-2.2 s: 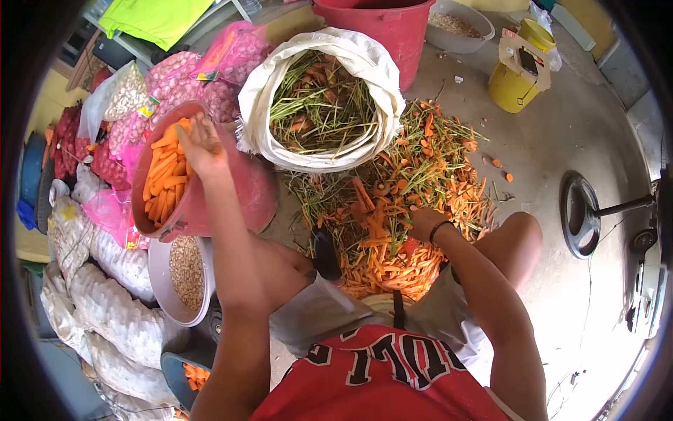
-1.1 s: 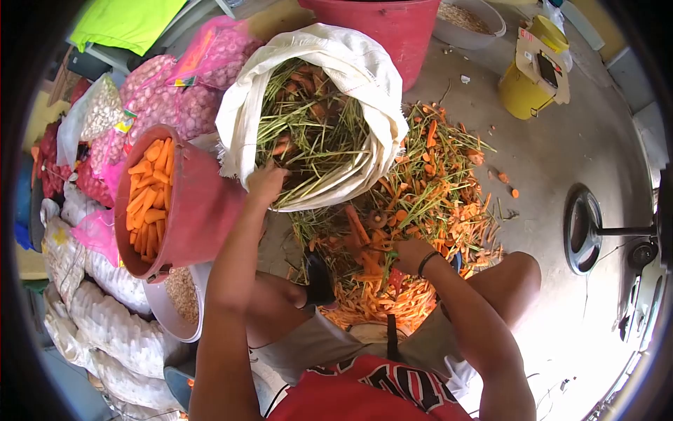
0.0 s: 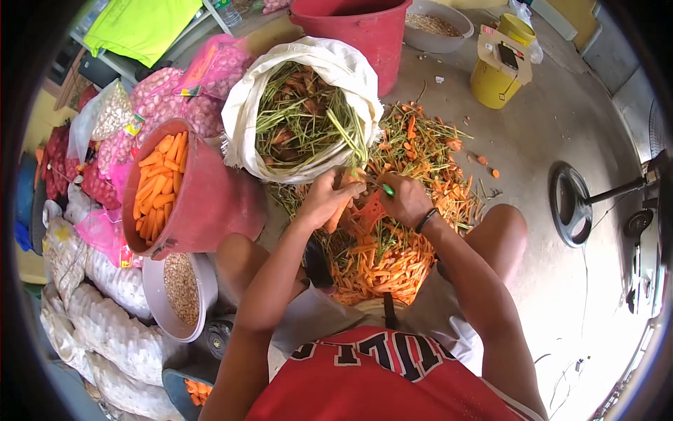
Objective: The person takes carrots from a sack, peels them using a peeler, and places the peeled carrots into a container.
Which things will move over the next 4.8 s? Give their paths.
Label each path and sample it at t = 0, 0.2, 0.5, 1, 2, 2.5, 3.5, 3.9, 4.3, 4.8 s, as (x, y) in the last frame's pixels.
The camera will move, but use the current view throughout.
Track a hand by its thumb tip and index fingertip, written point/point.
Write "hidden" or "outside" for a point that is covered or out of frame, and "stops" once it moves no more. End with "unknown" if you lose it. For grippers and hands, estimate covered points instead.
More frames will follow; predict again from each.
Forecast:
red-orange vegetable peeler: (371, 212) (372, 219) (382, 225) (387, 234) (368, 228) (366, 233) (374, 192) (360, 216) (370, 193) (356, 232)
green-handled knife: (384, 187) (384, 195) (395, 199) (385, 214) (381, 199) (381, 206) (400, 175) (387, 196) (403, 173) (375, 208)
slender carrot: (342, 203) (351, 212) (370, 209) (371, 223) (338, 210) (337, 216) (344, 228) (338, 222) (343, 230) (342, 227)
left hand: (364, 186)/(360, 176) (376, 201)/(368, 193) (388, 215)/(380, 198) (385, 220)/(383, 216) (339, 204)/(341, 194) (337, 202)/(340, 188) (342, 208)/(352, 196) (331, 201)/(341, 189) (344, 207)/(353, 196) (339, 205)/(352, 194)
right hand: (382, 194)/(380, 182) (381, 201)/(381, 188) (392, 205)/(395, 194) (394, 212)/(395, 202) (382, 206)/(381, 193) (378, 224)/(379, 204) (370, 198)/(391, 170) (359, 217)/(377, 183) (373, 191)/(398, 162) (358, 227)/(370, 192)

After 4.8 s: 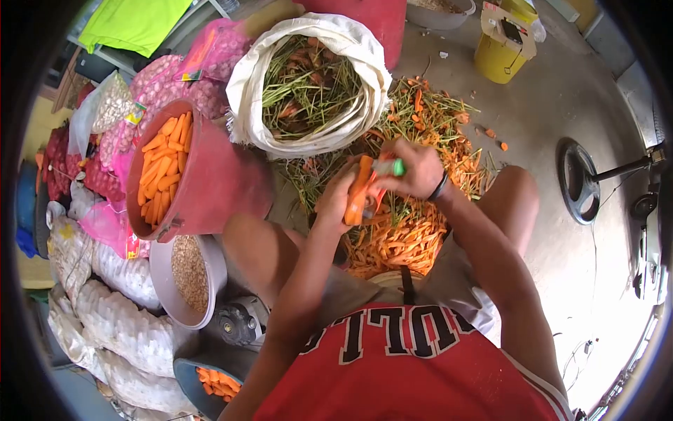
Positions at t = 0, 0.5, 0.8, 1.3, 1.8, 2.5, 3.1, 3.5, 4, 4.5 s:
red-orange vegetable peeler: (373, 193) (376, 177) (368, 205) (375, 182) (393, 145) (386, 158) (391, 148) (388, 177) (381, 201) (405, 228)
green-handled knife: (392, 167) (401, 154) (384, 183) (397, 158) (424, 124) (413, 135) (414, 127) (402, 157) (390, 179) (399, 197)
slender carrot: (357, 191) (359, 198) (353, 190) (359, 200) (357, 201) (357, 205) (365, 208) (360, 191) (371, 181) (238, 147)
left hand: (354, 167)/(367, 157) (358, 169)/(373, 163) (351, 160)/(366, 156) (359, 169)/(373, 164) (356, 170)/(371, 171) (358, 174)/(370, 174) (376, 181)/(378, 167) (360, 190)/(365, 164) (380, 180)/(374, 173) (219, 134)/(233, 129)
right hand: (375, 187)/(386, 151) (382, 172)/(397, 140) (368, 199)/(378, 162) (379, 173)/(395, 142) (393, 144)/(418, 118) (388, 152)/(407, 122) (403, 134)/(416, 118) (400, 160)/(398, 149) (389, 184)/(389, 170) (406, 214)/(420, 215)

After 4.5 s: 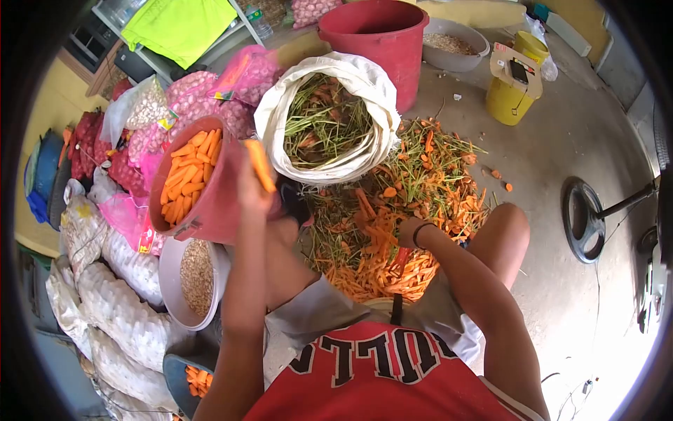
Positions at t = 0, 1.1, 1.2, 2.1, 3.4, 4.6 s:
red-orange vegetable peeler: (401, 256) (402, 246) (400, 248) (391, 219) (393, 227) (370, 226)
green-handled knife: (397, 227) (396, 229) (396, 228) (400, 202) (402, 206) (385, 203)
short tapered carrot: hidden (313, 146) (315, 146) (372, 206) (364, 210) (364, 222)
left hand: (245, 153)/(258, 151) (317, 156)/(306, 154) (321, 153)/(310, 159) (383, 206)/(380, 200) (361, 200)/(365, 195) (359, 204)/(368, 198)
right hand: (403, 243)/(415, 245) (401, 235)/(405, 231) (401, 235)/(405, 231) (400, 205)/(399, 194) (400, 210)/(400, 202) (375, 219)/(378, 192)

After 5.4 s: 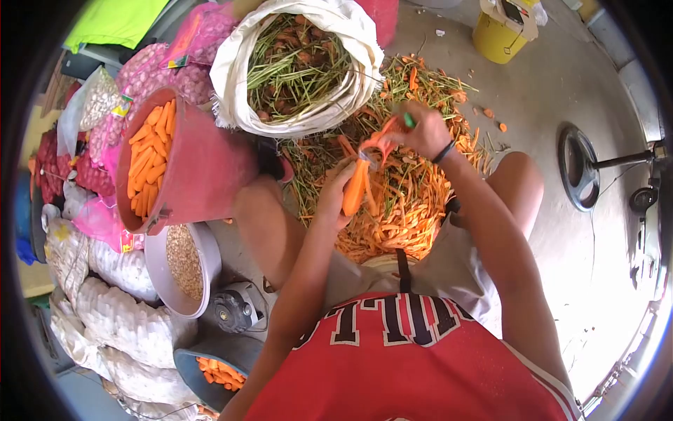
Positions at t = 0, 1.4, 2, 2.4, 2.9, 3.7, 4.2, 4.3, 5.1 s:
red-orange vegetable peeler: (379, 145) (377, 155) (368, 191) (372, 178) (387, 140) (381, 174) (369, 188) (367, 188) (390, 115)
green-handled knife: (406, 119) (399, 131) (379, 162) (385, 149) (408, 114) (390, 149) (373, 164) (373, 165) (414, 107)
short tapered carrot: (355, 187) (354, 190) (351, 185) (354, 189) (354, 191) (349, 173) (355, 165) (356, 168) hidden
left hand: (348, 166)/(357, 159) (354, 167)/(364, 166) (346, 159)/(361, 155) (351, 164)/(364, 164) (351, 168)/(364, 168) (344, 174)/(355, 153) (361, 162)/(358, 159) (359, 165)/(358, 162) (267, 86)/(269, 85)
right hand: (386, 137)/(397, 116) (383, 153)/(387, 122) (373, 172)/(372, 140) (374, 172)/(379, 140) (392, 134)/(405, 106) (389, 152)/(388, 143) (372, 169)/(372, 153) (372, 169)/(372, 152) (392, 102)/(382, 107)

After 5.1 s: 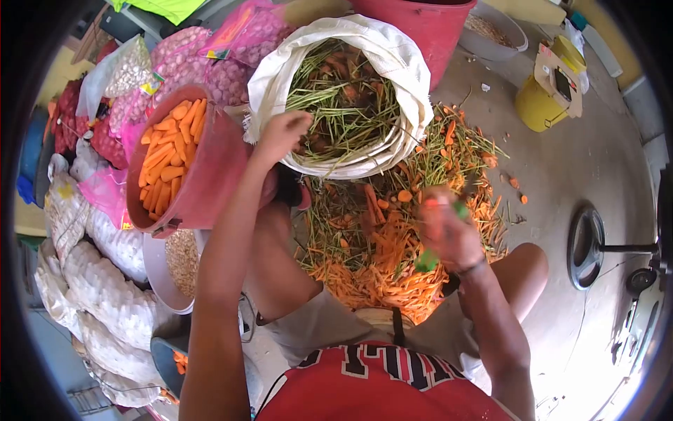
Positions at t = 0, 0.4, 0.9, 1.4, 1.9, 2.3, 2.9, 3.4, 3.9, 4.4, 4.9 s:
red-orange vegetable peeler: (432, 210) (561, 291) (561, 325) (562, 350) (420, 245) (405, 248) (396, 260) (413, 264) (382, 266) (394, 262) (411, 228)
green-handled knife: (459, 209) (463, 241) (467, 293) (465, 359) (438, 227) (420, 225) (413, 236) (416, 237) (412, 239) (420, 237) (444, 215)
thick carrot: hidden hidden hidden (320, 136) (381, 230) (396, 239) (365, 242) (379, 253) (374, 252) (375, 258) (371, 263)
left hand: (308, 123)/(310, 121) (322, 141)/(327, 136) (327, 147)/(329, 138) (323, 114)/(320, 101) (406, 218)/(398, 202) (415, 251)/(403, 231) (366, 246)/(363, 228) (385, 255)/(382, 236) (377, 244)/(384, 224) (375, 244)/(386, 228) (373, 249)/(384, 233)
right hand: (439, 199)/(426, 198) (593, 280)/(582, 275) (592, 321)/(582, 325) (541, 273)/(527, 269) (436, 231)/(435, 218) (421, 239)/(421, 230) (410, 245)/(410, 227) (414, 247)/(421, 235) (394, 264)/(402, 231) (399, 256)/(408, 229) (418, 230)/(434, 207)

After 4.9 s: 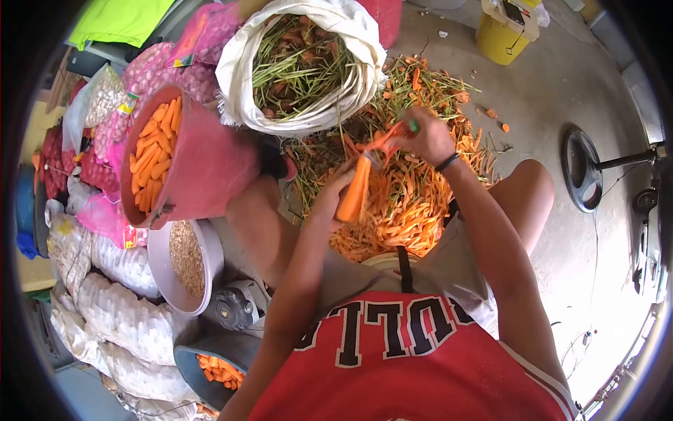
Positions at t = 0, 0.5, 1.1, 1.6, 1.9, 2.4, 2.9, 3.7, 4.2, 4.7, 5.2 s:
red-orange vegetable peeler: (383, 144) (387, 140) (363, 193) (382, 152) (366, 195) (384, 145) (386, 140) (365, 192) (374, 169) (385, 138) (377, 162)
green-handled knife: (411, 124) (418, 118) (381, 164) (408, 127) (380, 165) (410, 120) (416, 121) (380, 165) (393, 139) (413, 117) (405, 136)
right hand: (390, 144)/(400, 120) (395, 136)/(403, 109) (368, 188)/(363, 153) (386, 147)/(393, 120) (369, 190)/(366, 155) (393, 141)/(407, 119) (390, 141)/(403, 108) (368, 192)/(367, 150) (378, 166)/(379, 134) (392, 137)/(409, 114) (380, 164)/(387, 133)

